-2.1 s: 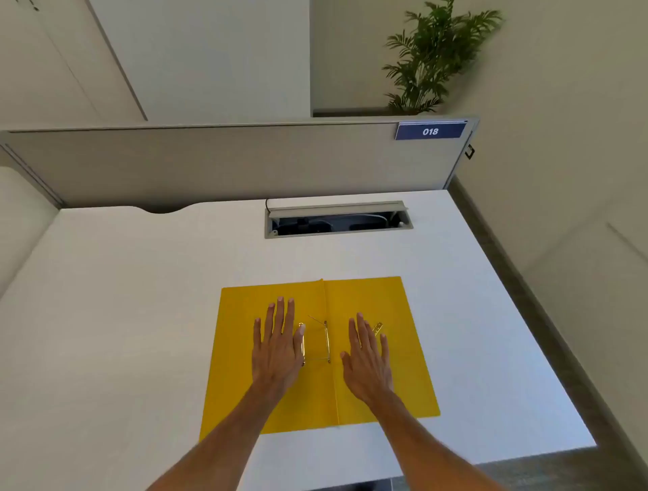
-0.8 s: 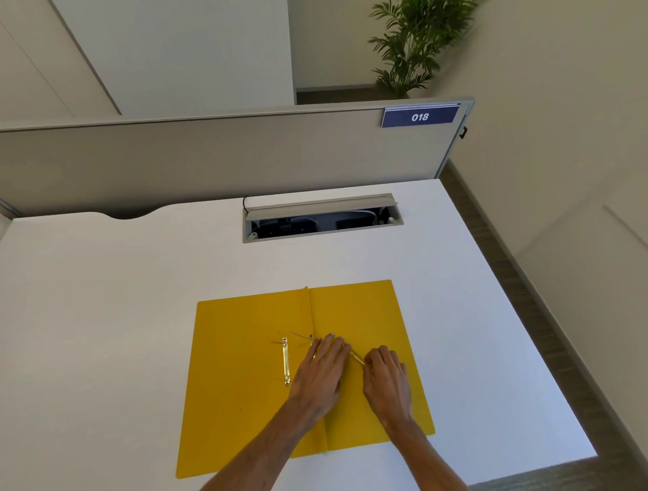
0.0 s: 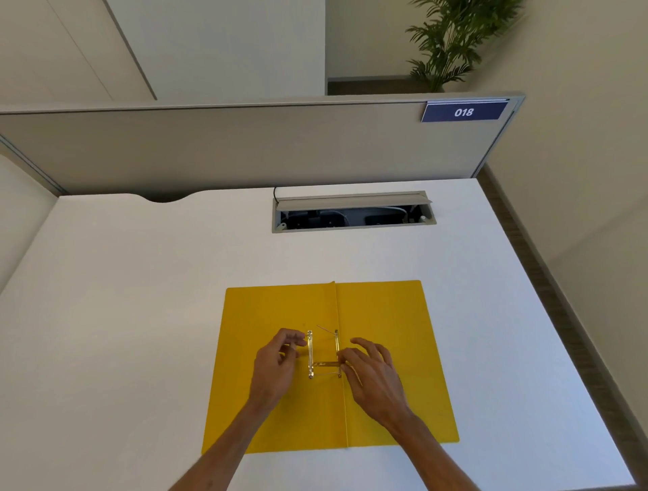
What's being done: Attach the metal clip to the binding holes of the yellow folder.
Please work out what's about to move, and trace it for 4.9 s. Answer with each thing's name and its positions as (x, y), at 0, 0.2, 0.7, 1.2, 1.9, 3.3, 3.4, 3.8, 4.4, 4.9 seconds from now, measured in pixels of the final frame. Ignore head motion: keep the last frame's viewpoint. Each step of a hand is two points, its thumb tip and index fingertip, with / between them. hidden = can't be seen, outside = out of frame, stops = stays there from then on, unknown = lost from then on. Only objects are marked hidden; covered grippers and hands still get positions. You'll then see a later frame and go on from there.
gold metal clip bar: (336, 364) (339, 366) (345, 365) (358, 354) (350, 352) (342, 355) stops
left hand: (292, 345)/(303, 337) (313, 351)/(327, 340) (317, 364)/(342, 344) (347, 378)/(351, 361) (342, 383)/(347, 359) (331, 333)/(333, 318) (333, 333)/(338, 324) (336, 341)/(339, 329) (335, 339)/(337, 329) (333, 341)/(333, 316)
right hand: (343, 365)/(339, 362) (350, 367)/(343, 362) (352, 368)/(347, 360) (360, 357)/(359, 356) (350, 356)/(350, 355) (343, 358)/(343, 360) stops

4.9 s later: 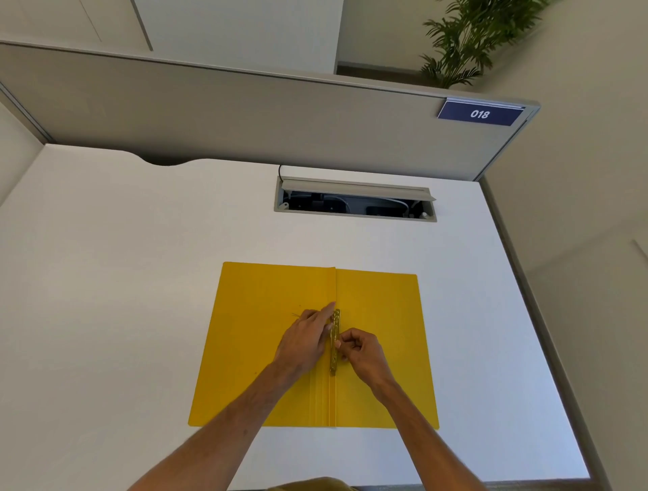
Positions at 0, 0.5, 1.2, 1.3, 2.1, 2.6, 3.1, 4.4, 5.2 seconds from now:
left hand: (329, 324)/(331, 300) (309, 335)/(313, 321) (328, 348)/(336, 331) (327, 349)/(336, 331) (328, 350)/(338, 331) (328, 350)/(337, 331) (334, 354)/(337, 334) (326, 352)/(338, 331) (332, 351)/(338, 335)
right hand: (338, 343)/(338, 346) (335, 338)/(337, 339) (343, 342)/(341, 345) (347, 343)/(344, 348) (336, 360)/(338, 343) (343, 367)/(341, 364) (340, 368)/(333, 366) (343, 375)/(339, 367) (351, 334)/(348, 326)

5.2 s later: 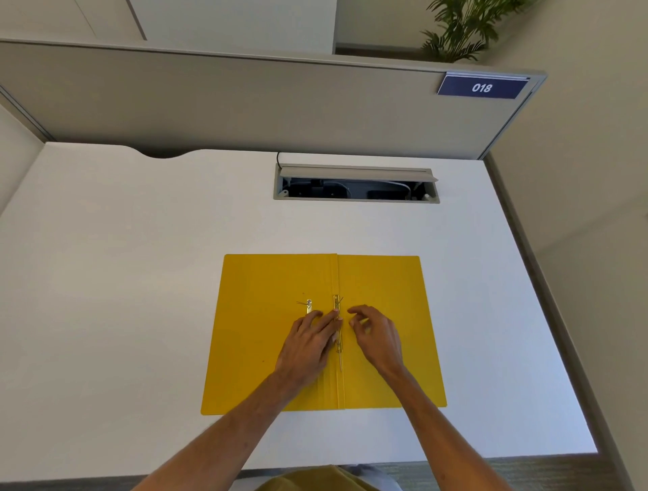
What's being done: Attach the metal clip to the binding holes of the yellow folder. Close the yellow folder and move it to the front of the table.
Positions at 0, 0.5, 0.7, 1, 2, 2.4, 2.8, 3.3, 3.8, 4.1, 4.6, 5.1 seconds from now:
yellow folder: (324, 331) (324, 331) (324, 331) (324, 331) (324, 331) (324, 331) (324, 331) (324, 331) (323, 328) (323, 333) (395, 333) (400, 330)
left hand: (335, 335)/(341, 319) (336, 334)/(340, 320) (330, 339)/(339, 320) (323, 342)/(337, 321) (335, 334)/(341, 321) (333, 335)/(339, 320) (324, 344)/(331, 315) (234, 340)/(217, 316) (217, 313)/(213, 305) (210, 276)/(229, 277) (371, 292)/(379, 273) (398, 344)/(399, 316)
right hand: (353, 318)/(351, 310) (343, 292)/(341, 292) (338, 289)/(338, 289) (333, 290)/(335, 288) (347, 283)/(341, 285) (339, 281)/(335, 282) (339, 290)/(336, 288) (268, 342)/(260, 321) (256, 353)/(252, 318) (241, 320)/(250, 295) (399, 289)/(399, 290) (455, 335)/(455, 333)

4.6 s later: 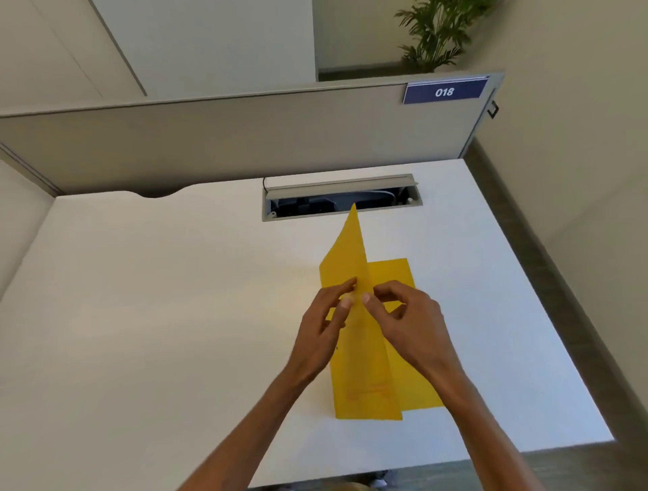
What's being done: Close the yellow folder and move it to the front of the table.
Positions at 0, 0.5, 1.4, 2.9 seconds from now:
yellow folder: (373, 334) (391, 334) (387, 337) (205, 251)
left hand: (346, 297)/(353, 279) (390, 348)/(389, 319) (347, 344)/(329, 320) (158, 256)/(153, 253)
right hand: (364, 291)/(369, 292) (447, 332)/(447, 331) (414, 358)/(426, 327) (248, 248)/(251, 240)

